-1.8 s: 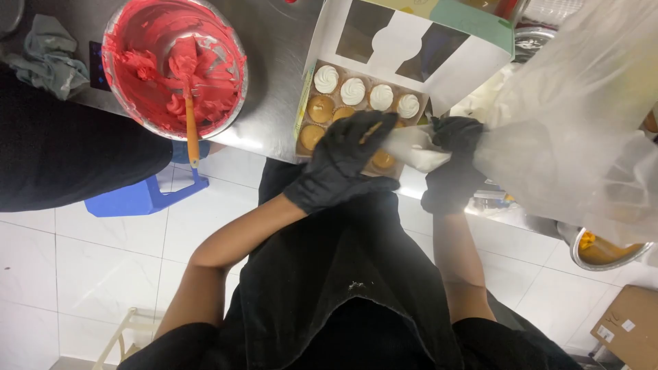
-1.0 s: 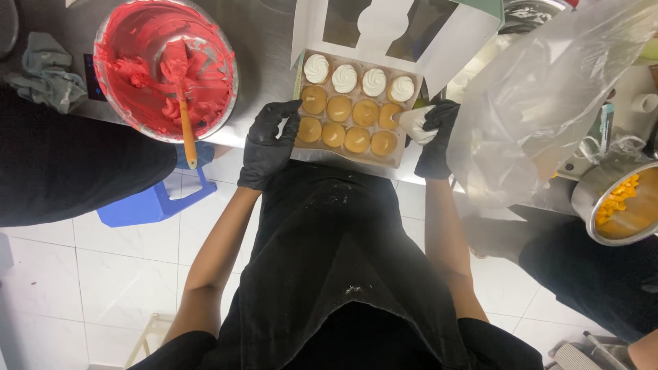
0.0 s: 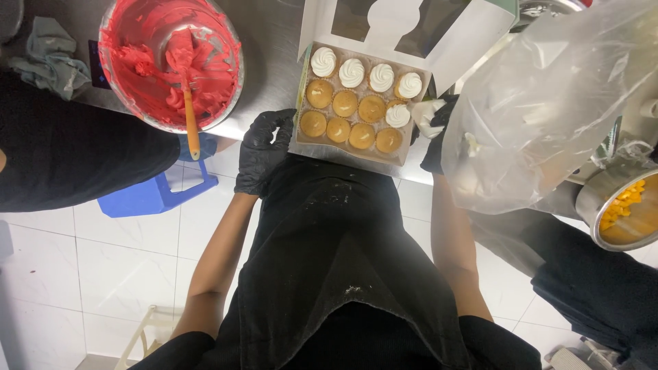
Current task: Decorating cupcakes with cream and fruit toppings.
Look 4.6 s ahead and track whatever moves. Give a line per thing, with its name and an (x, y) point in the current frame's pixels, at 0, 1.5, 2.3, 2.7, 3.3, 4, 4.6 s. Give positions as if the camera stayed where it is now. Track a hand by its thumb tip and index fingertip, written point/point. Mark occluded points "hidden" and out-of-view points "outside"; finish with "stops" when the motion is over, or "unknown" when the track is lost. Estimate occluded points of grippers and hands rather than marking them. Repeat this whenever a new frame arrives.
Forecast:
clear piping bag of white cream: (509, 118) (500, 138) (482, 93) (466, 97) (483, 114) (454, 112) (459, 112)
right hand: (454, 110)/(443, 124) (465, 168)/(453, 162) (464, 164)/(448, 156) (459, 161)/(441, 152) (439, 125)/(414, 112) (429, 124)/(408, 93) (423, 119)/(412, 115)

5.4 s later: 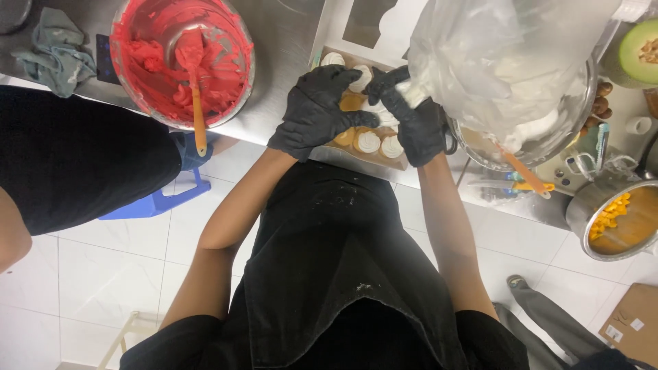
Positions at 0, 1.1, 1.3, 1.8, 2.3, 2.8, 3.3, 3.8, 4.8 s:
clear piping bag of white cream: (473, 67) (440, 84) (447, 83) (464, 95) (444, 96) (435, 98) (446, 49) (430, 30) (412, 56)
left hand: (373, 120)/(356, 76) (288, 122)/(287, 108) (289, 122)/(289, 109) (290, 124)/(288, 110) (291, 123)/(290, 110) (289, 126)/(288, 112) (354, 127)/(350, 88) (316, 102)/(313, 83) (287, 136)/(289, 122)
right hand: (385, 94)/(383, 89) (410, 115)/(402, 114) (420, 125)/(412, 124) (430, 137)/(420, 136) (433, 141)/(422, 140) (401, 100)/(391, 103) (369, 85)/(384, 56) (367, 56)/(363, 63) (359, 97)/(361, 86)

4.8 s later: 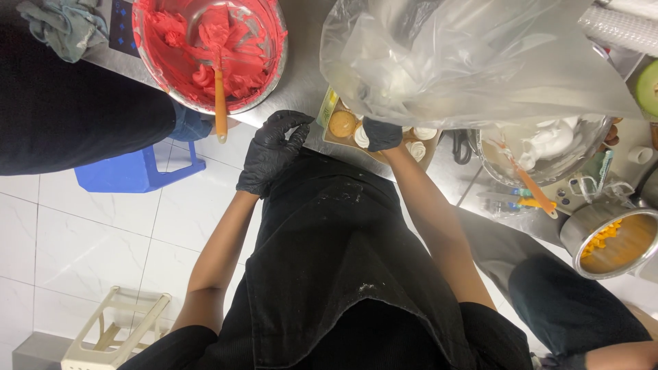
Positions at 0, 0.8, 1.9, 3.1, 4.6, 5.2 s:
clear piping bag of white cream: (432, 62) (438, 76) (481, 94) outside hidden hidden
left hand: (305, 131)/(310, 117) (307, 129)/(311, 116) (309, 131)/(312, 117) (342, 128)/(344, 118) (393, 217)/(407, 209) (407, 205)/(414, 196)
right hand: (374, 96)/(376, 84) (393, 120)/(393, 109) (405, 107)/(394, 101) outside (418, 222)/(414, 213) (478, 217)/(479, 211)

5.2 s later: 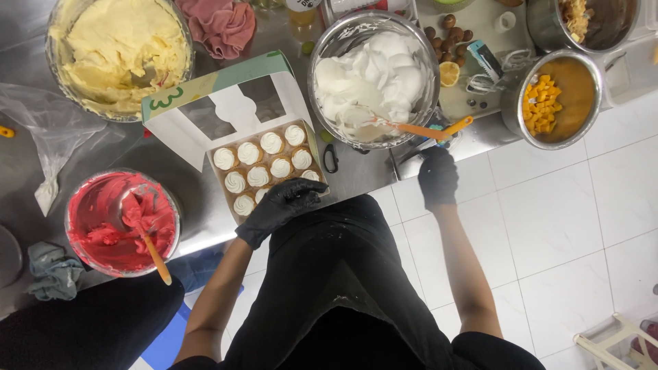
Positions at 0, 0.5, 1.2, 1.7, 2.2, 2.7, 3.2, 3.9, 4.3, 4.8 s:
yellow-handled knife: (440, 137) (418, 161) (449, 177) (515, 138) (348, 182) (255, 215) (243, 209) (270, 185) (278, 189) (298, 161)
red strawberry piece: hidden hidden hidden (425, 49) (347, 165) (262, 192) (252, 197) (279, 189) (276, 180) (236, 174)
red strawberry piece: hidden hidden hidden hidden hidden hidden hidden (307, 178) (305, 179) (337, 161)
left hand: (316, 203)/(321, 191) (390, 8)/(393, 4) (356, 20)/(362, 18) (417, 59)/(426, 39) (348, 177)/(347, 153) (271, 206)/(265, 182) (258, 213)/(253, 190) (271, 196)/(282, 179) (269, 187)/(278, 174) (235, 177)/(230, 165)
right hand: (430, 157)/(429, 152) (422, 165)/(414, 158) (440, 187)/(441, 185) (496, 151)/(465, 130) (364, 201)/(367, 156) (287, 216)/(289, 169) (278, 211)/(274, 169) (306, 192)/(299, 167) (305, 196)/(301, 169) (331, 176)/(328, 148)

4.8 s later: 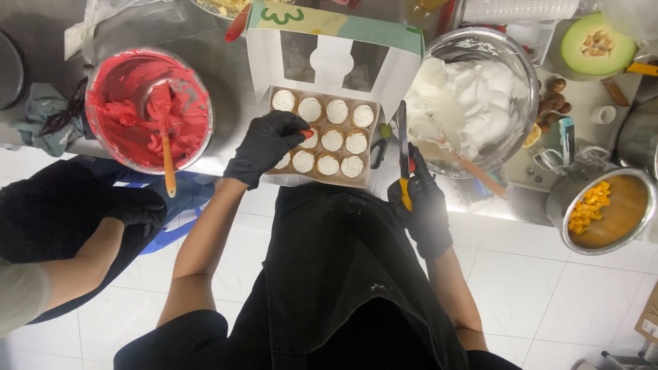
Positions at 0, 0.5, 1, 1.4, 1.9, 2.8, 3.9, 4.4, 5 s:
yellow-handled knife: (404, 156) (396, 160) (377, 166) (353, 167) (417, 165) (446, 173) (463, 181) (419, 184) (404, 182)
red strawberry piece: (412, 164) (404, 165) (379, 169) (369, 161) (358, 140) hidden (358, 140) stops
green grape piece: hidden hidden hidden hidden hidden hidden hidden (415, 155) (407, 171)
left hand: (304, 136)/(303, 122) (305, 136)/(309, 131) (359, 175)/(365, 152) (357, 159)/(369, 148) (355, 142)/(357, 135) (368, 140)/(379, 132) (395, 191)/(396, 185) (403, 161)/(414, 138) (394, 184)/(399, 160)
right hand: (413, 180)/(410, 150) (405, 181)/(404, 154) (389, 183)/(381, 162) (372, 189)/(380, 156) (420, 181)/(417, 159) (451, 187)/(438, 163) (440, 198)/(453, 180) (422, 201)/(437, 166) (403, 195)/(423, 159)

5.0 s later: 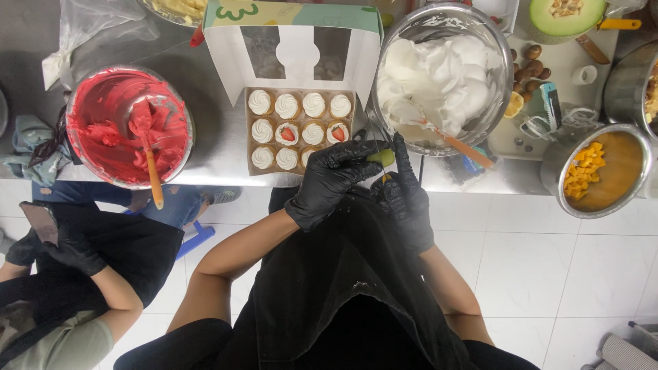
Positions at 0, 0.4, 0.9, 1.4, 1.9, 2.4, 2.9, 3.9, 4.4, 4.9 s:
yellow-handled knife: (383, 170) (378, 164) (372, 156) (359, 164) (361, 161) (361, 161) (363, 162) (369, 159) stops
green grape piece: (381, 157) (376, 159) (364, 161) (337, 159) (253, 112) (263, 105) (262, 102) stops
green grape piece: hidden hidden (378, 155) (342, 156) (246, 117) hidden hidden (301, 113) (311, 107) (317, 110)
left hand: (372, 172)/(374, 148) (368, 169)/(371, 138) (358, 170)/(365, 140) (335, 165)/(340, 150) (258, 114)/(257, 104) (260, 102)/(262, 96) (260, 101)/(261, 93) (303, 114)/(309, 93) (311, 113)/(318, 94) (308, 110)/(325, 101)
right hand: (383, 182)/(400, 145) (378, 183)/(397, 145) (378, 178)/(386, 147) (367, 177)/(362, 155) (367, 175)/(362, 154) (367, 175)/(363, 153) (369, 178)/(365, 154) (374, 174)/(370, 154) stops

